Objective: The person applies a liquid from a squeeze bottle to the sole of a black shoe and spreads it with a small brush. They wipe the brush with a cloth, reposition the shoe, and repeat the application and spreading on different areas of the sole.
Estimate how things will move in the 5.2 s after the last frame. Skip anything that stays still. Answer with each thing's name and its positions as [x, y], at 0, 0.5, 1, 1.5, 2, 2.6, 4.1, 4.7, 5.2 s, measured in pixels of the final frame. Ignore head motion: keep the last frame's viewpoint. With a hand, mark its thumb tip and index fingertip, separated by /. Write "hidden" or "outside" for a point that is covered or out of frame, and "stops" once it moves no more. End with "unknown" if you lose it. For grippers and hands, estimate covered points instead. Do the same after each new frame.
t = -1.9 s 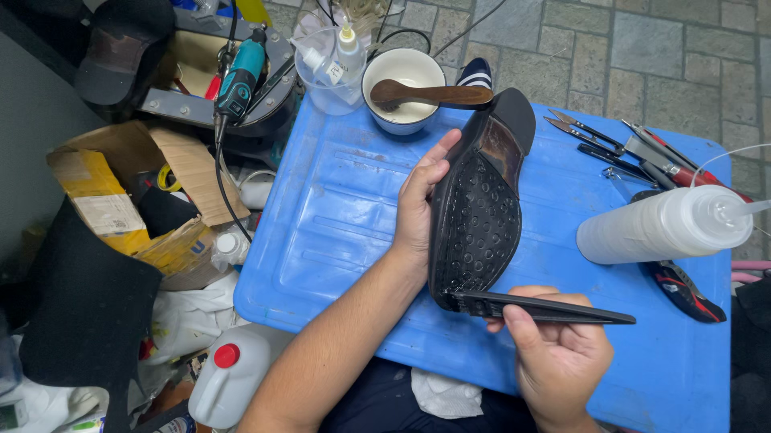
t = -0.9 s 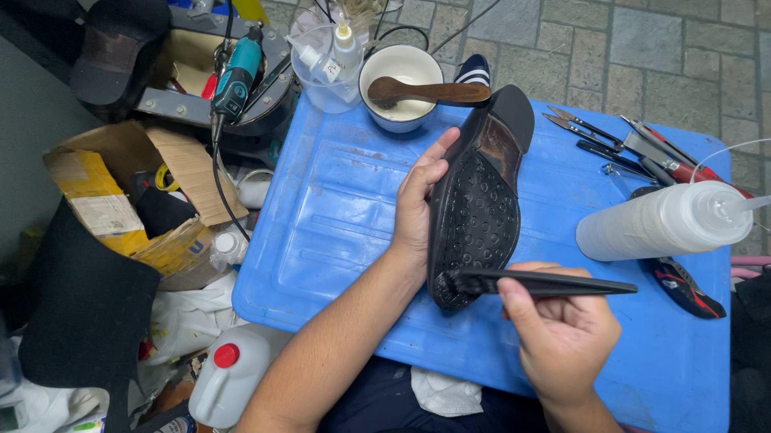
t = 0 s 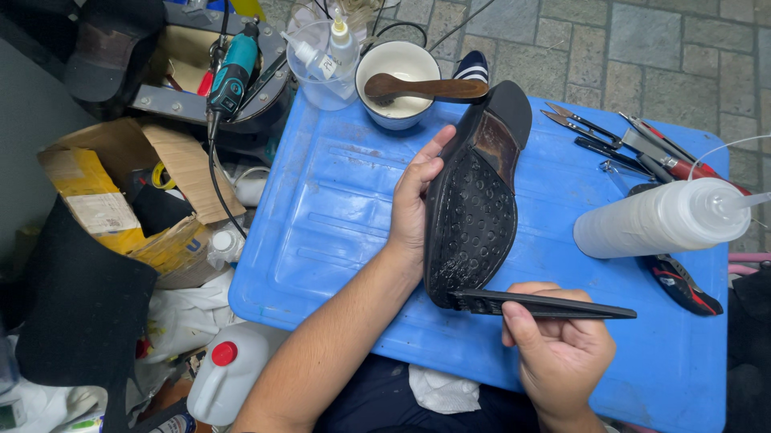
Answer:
small black brush: [542, 307] [559, 282] [551, 249] [499, 342] [504, 300] [518, 343] [536, 279] [522, 311] [545, 320]
left hand: [438, 159]/[458, 129] [436, 163]/[456, 134] [424, 205]/[442, 168] [427, 199]/[437, 173] [427, 179]/[440, 179] stops
right hand: [514, 306]/[530, 299] [534, 282]/[548, 272] [517, 248]/[531, 238] [478, 340]/[479, 319] [476, 291]/[482, 273] [490, 334]/[494, 314] [514, 272]/[514, 270] [503, 307]/[503, 298] [526, 315]/[526, 304]

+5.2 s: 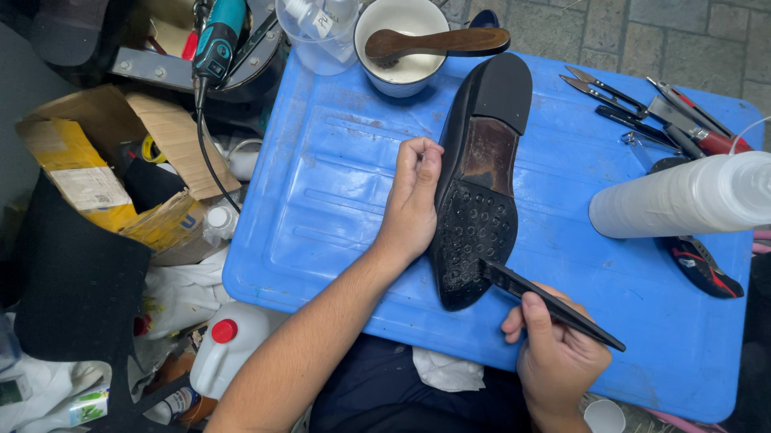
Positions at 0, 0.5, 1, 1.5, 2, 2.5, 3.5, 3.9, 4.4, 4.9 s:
black leather shoe: [482, 180] [483, 180] [483, 181] [484, 183] [482, 184] [481, 182] [479, 187] [474, 195] [468, 191] [489, 190]
small black brush: [552, 306] [530, 323] [550, 319] [562, 305] [533, 335] [536, 324] [672, 305] [609, 282] [637, 270] [711, 284]
white plastic squeeze bottle: [683, 197] [683, 197] [683, 197] [683, 197] [683, 197] [683, 197] [683, 197] [683, 197] [665, 221] [734, 235]
left hand: [431, 154]/[442, 156] [436, 157]/[441, 154] [437, 160]/[444, 154] [437, 161]/[442, 155] [436, 162]/[443, 156] [437, 161]/[442, 154] [430, 155]/[437, 121] [473, 122]/[449, 120] [439, 104]/[441, 131] [453, 114]/[471, 162]
right hand: [532, 300]/[532, 289] [509, 325]/[507, 310] [528, 315]/[527, 301] [536, 305]/[536, 292] [515, 343]/[517, 331] [510, 324]/[516, 311] [670, 294]/[668, 289] [713, 246]/[586, 209] [728, 227]/[665, 195] outside/[729, 187]

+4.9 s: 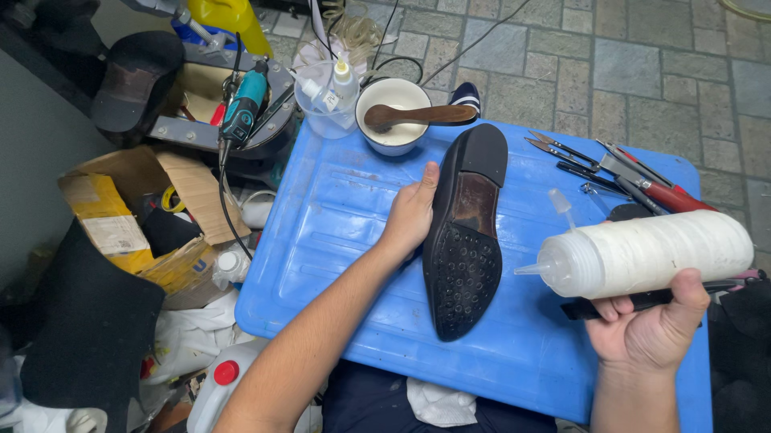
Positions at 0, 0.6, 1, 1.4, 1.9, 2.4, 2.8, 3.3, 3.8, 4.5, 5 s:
small black brush: [644, 300] [667, 293] [645, 286] [645, 322] [676, 295] [649, 294] [641, 293] [615, 290] [577, 282] [578, 304] [528, 303]
white plastic squeeze bottle: [647, 255] [621, 242] [600, 234] [596, 271] [625, 243] [602, 241] [594, 243] [609, 242] [595, 230] [600, 213] [600, 213]
left hand: [430, 166]/[450, 206] [450, 170]/[445, 171] [446, 171]/[442, 168] [441, 171]/[438, 167] [442, 172]/[441, 170] stops
right hand: [699, 273]/[650, 219] [606, 255]/[661, 201] [577, 253]/[643, 199] [577, 299]/[612, 261] [609, 256]/[668, 201] [585, 254]/[644, 210] [581, 257]/[637, 211] [654, 245]/[623, 232] [632, 233]/[571, 218] [616, 279]/[575, 283] [518, 314]/[526, 294]

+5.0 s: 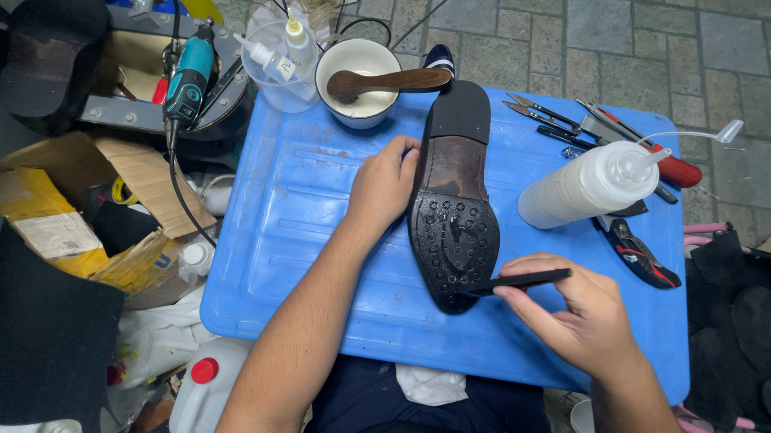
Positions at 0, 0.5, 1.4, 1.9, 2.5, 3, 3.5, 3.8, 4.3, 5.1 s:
small black brush: [516, 283] [510, 261] [505, 304] [520, 237] [487, 231] [498, 248] [498, 262] [510, 274] [521, 235] [517, 227]
right hand: [505, 294]/[513, 273] [497, 259]/[507, 243] [495, 299]/[501, 285] [502, 239]/[515, 226] [479, 241]/[485, 225] [496, 255]/[484, 239] [508, 268]/[484, 249] [521, 278]/[488, 262] [535, 240]/[503, 230] [524, 232]/[505, 220]

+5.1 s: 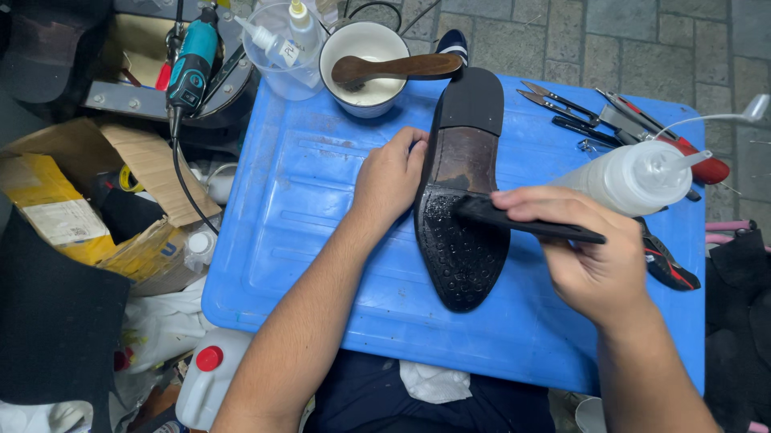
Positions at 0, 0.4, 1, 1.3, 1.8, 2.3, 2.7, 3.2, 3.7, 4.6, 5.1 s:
small black brush: [530, 223] [544, 225] [533, 311] [537, 296] [512, 289] [483, 296] [527, 283] [567, 302] [530, 319] [523, 246] [542, 233]
right hand: [537, 228]/[517, 216] [552, 232]/[532, 222] [524, 312]/[529, 290] [523, 296]/[536, 277] [500, 293]/[506, 278] [466, 290]/[478, 279] [516, 274]/[530, 268] [549, 291]/[556, 297] [514, 308]/[529, 323] [505, 235]/[509, 240] [532, 225]/[531, 231]

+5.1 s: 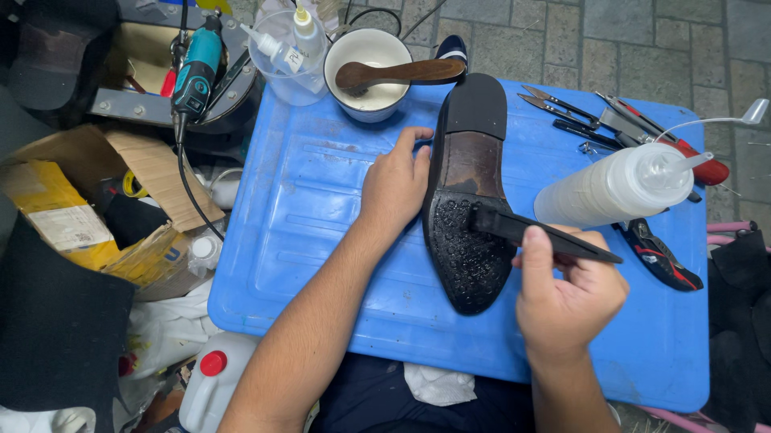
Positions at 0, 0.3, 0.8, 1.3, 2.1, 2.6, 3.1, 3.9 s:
small black brush: [546, 236] [541, 224] [559, 220] [541, 286] [541, 304] [536, 356] [498, 307] [547, 318]
right hand: [535, 228]/[535, 233] [535, 216]/[534, 226] [550, 212]/[547, 215] [525, 280]/[527, 278] [528, 316]/[531, 300] [522, 355]/[530, 334] [501, 317]/[504, 302] [544, 331]/[537, 309]

